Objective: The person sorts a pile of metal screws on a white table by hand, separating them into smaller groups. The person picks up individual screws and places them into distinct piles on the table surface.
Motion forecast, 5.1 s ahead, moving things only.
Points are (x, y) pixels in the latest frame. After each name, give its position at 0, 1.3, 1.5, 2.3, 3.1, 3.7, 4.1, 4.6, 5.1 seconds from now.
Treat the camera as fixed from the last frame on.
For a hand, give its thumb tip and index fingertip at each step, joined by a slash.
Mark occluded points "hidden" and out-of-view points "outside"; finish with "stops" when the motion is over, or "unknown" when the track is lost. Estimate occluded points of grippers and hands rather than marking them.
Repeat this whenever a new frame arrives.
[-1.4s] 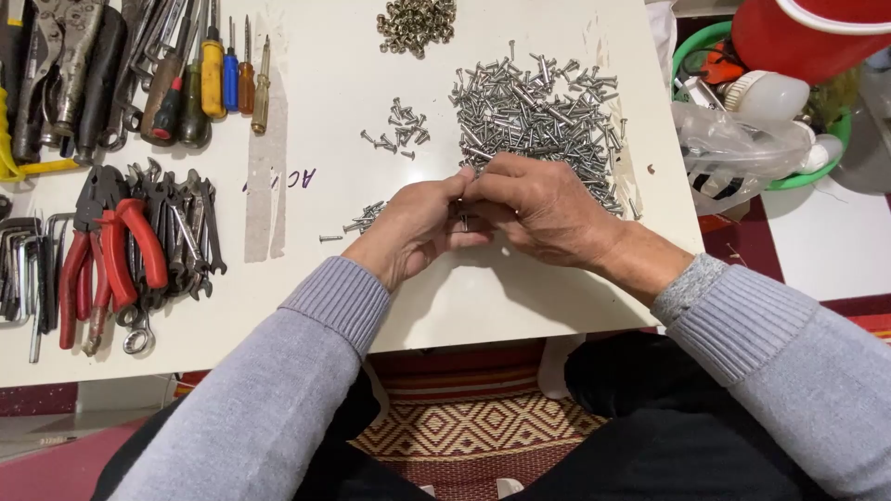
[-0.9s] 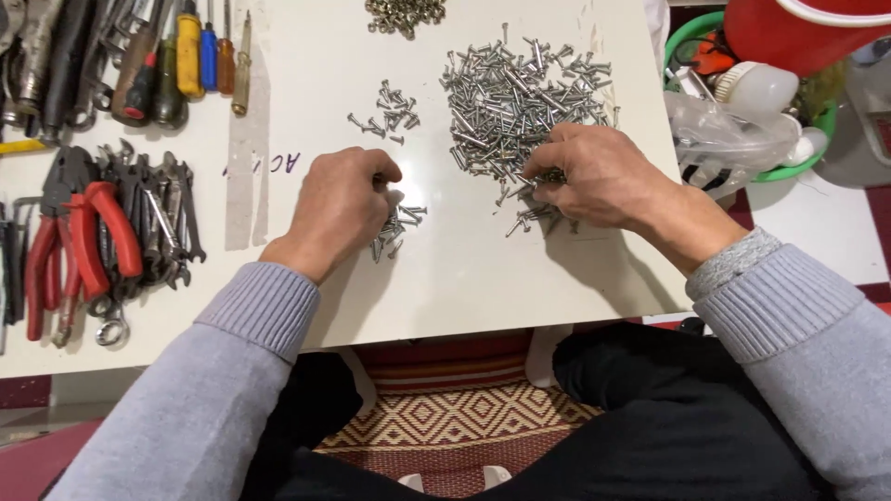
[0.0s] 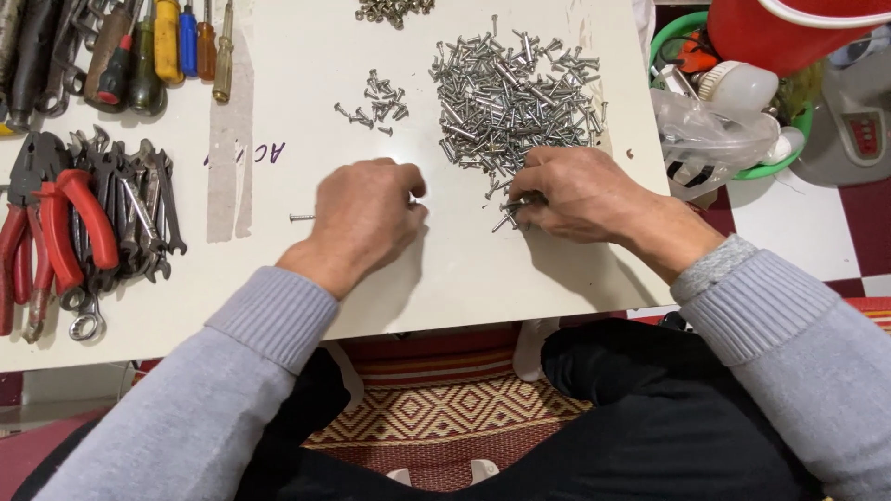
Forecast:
silver screw: hidden hidden hidden (502, 252) (493, 248) (475, 209) (460, 213) (454, 185) (423, 163)
left hand: (413, 208)/(419, 195) (325, 209)/(318, 178) (353, 200)/(343, 182) (491, 253)/(495, 235) (481, 245)/(475, 242) (467, 210)/(473, 205) (475, 222)/(473, 217) (458, 191)/(454, 196) (428, 166)/(428, 163)
right hand: (522, 214)/(511, 200) (497, 211)/(492, 207) (501, 198)/(492, 202) (529, 185)/(515, 186) (522, 193)/(523, 187) (511, 216)/(508, 216) (510, 224)/(503, 215) (462, 197)/(465, 186) (425, 180)/(429, 168)

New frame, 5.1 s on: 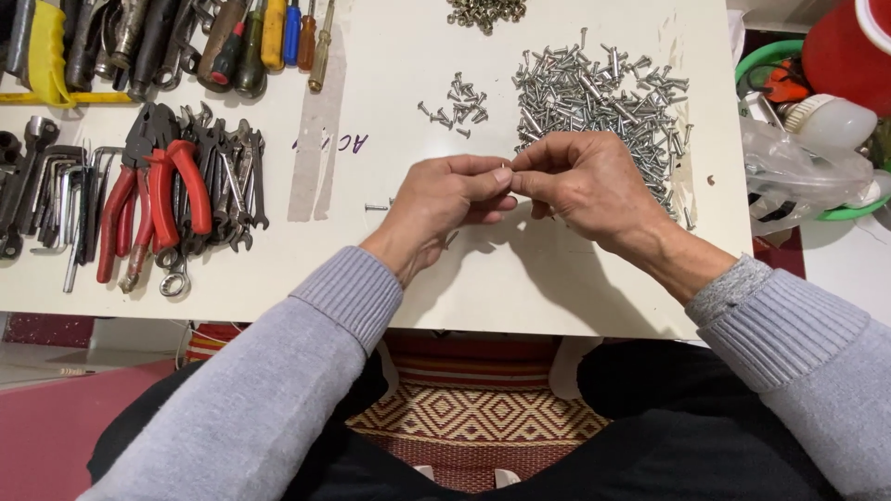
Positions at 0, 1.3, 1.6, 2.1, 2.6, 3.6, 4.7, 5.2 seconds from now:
left hand: (511, 171)/(507, 168) (417, 192)/(425, 173) (491, 211)/(490, 195) (559, 206)/(547, 200) (545, 213)/(539, 208) (532, 197)/(519, 199) (470, 193)/(463, 179) (536, 232)/(529, 222)
right hand: (508, 185)/(511, 173) (596, 194)/(590, 183) (590, 241)/(585, 228) (587, 215)/(593, 215) (582, 219)/(589, 218) (565, 196)/(580, 207) (629, 180)/(616, 169) (666, 227)/(649, 200)

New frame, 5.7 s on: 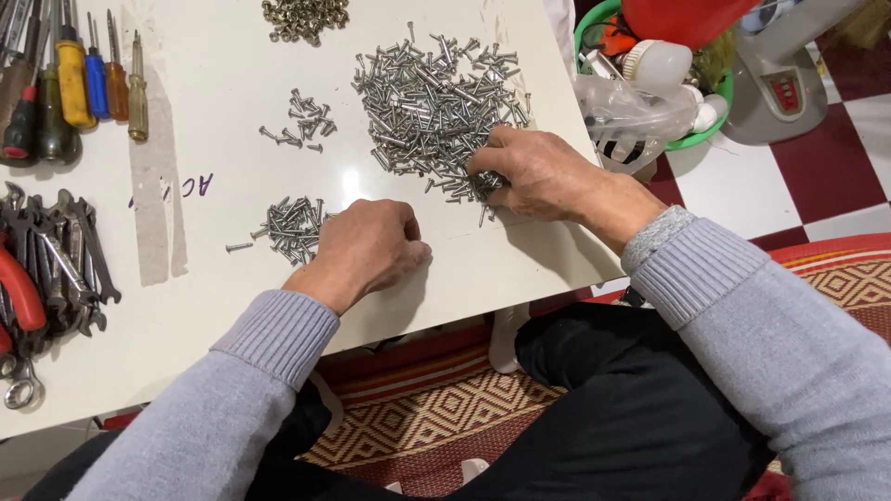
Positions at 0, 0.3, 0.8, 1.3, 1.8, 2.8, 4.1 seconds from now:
handful of silver screws: (486, 181) (491, 180) (484, 184) (489, 158) (428, 183) (415, 195) (413, 205)
left hand: (418, 247)/(411, 240) (418, 243)/(409, 240) (420, 243)/(411, 240) (429, 202)/(432, 219) (405, 140)/(440, 173) (406, 168)/(431, 176) (395, 149)/(429, 187)
right hand: (493, 196)/(471, 178) (493, 199)/(475, 184) (491, 191)/(469, 186) (486, 176)/(476, 162) (431, 188)/(423, 165) (447, 161)/(444, 160) (424, 194)/(421, 178)

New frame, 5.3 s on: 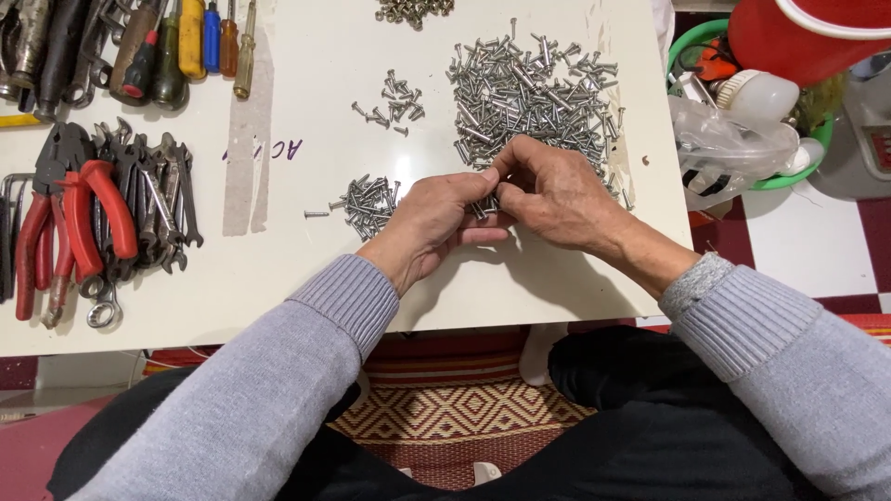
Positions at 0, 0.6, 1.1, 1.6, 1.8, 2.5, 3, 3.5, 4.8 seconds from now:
handful of silver screws: (484, 206) (482, 199) (472, 203) (474, 214) (471, 217) (456, 205) (414, 189) (368, 189) (317, 176)
short silver screw: hidden hidden hidden hidden hidden (466, 143) (421, 129) (419, 126) (414, 136)
left hand: (495, 171)/(502, 188) (468, 168)/(486, 185) (468, 165)/(484, 179) (474, 180)/(488, 190) (474, 175)/(490, 186) (459, 174)/(474, 182) (429, 199)/(437, 186) (357, 201)/(369, 182) (318, 196)/(339, 169)
right hand: (503, 188)/(492, 179) (504, 173)/(477, 164) (485, 191)/(463, 178) (481, 201)/(461, 194) (480, 199)/(467, 193) (476, 150)/(466, 137) (445, 122)/(433, 111) (447, 126)/(439, 120) (444, 132)/(454, 117)

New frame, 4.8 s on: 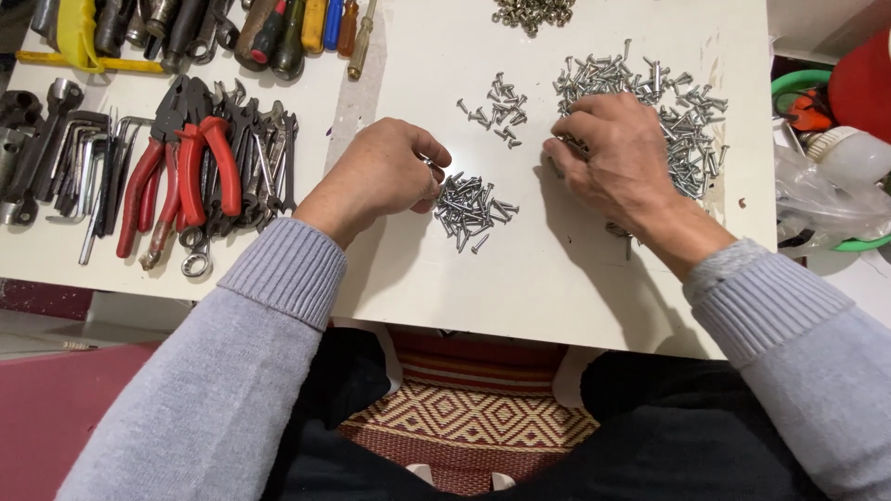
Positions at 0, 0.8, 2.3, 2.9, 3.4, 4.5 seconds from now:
left hand: (433, 189)/(453, 165) (417, 189)/(421, 161) (476, 244)/(438, 226) (550, 262)/(518, 254) (574, 279)/(545, 274) (588, 289)/(557, 283)
right hand: (549, 144)/(561, 130) (634, 149)/(642, 137) (698, 214)/(687, 198) (728, 260)/(721, 238) (707, 260)/(704, 251) (765, 249)/(747, 240)

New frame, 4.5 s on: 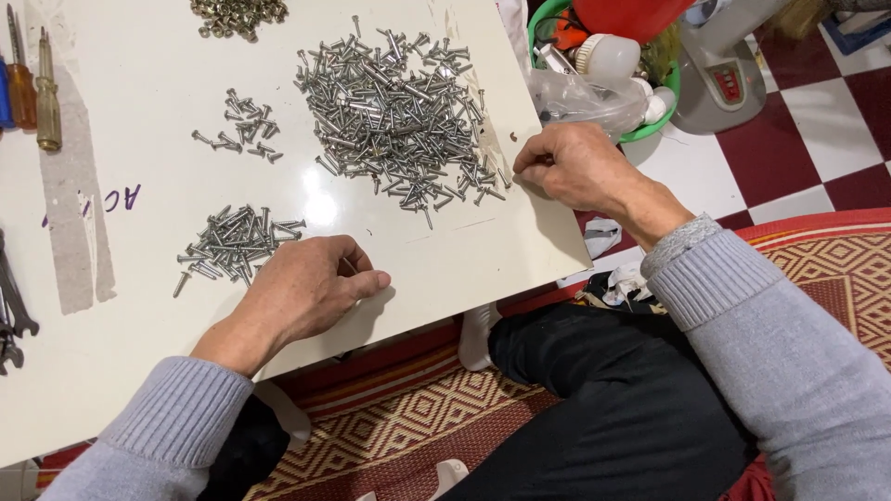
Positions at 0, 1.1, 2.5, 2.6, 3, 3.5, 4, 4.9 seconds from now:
left hand: (381, 276)/(361, 280) (380, 274)/(361, 280) (377, 275)/(360, 284) (376, 276)/(360, 282) (372, 277)/(361, 283) (370, 277)/(360, 281) (370, 283)/(363, 283) (366, 296)/(356, 304)
right hand: (531, 173)/(517, 170) (506, 163)/(486, 156) (490, 179)/(472, 178) (484, 181)/(463, 179) (457, 199)/(435, 195) (439, 196)/(427, 191) (414, 206)/(425, 209) (320, 167)/(313, 161)

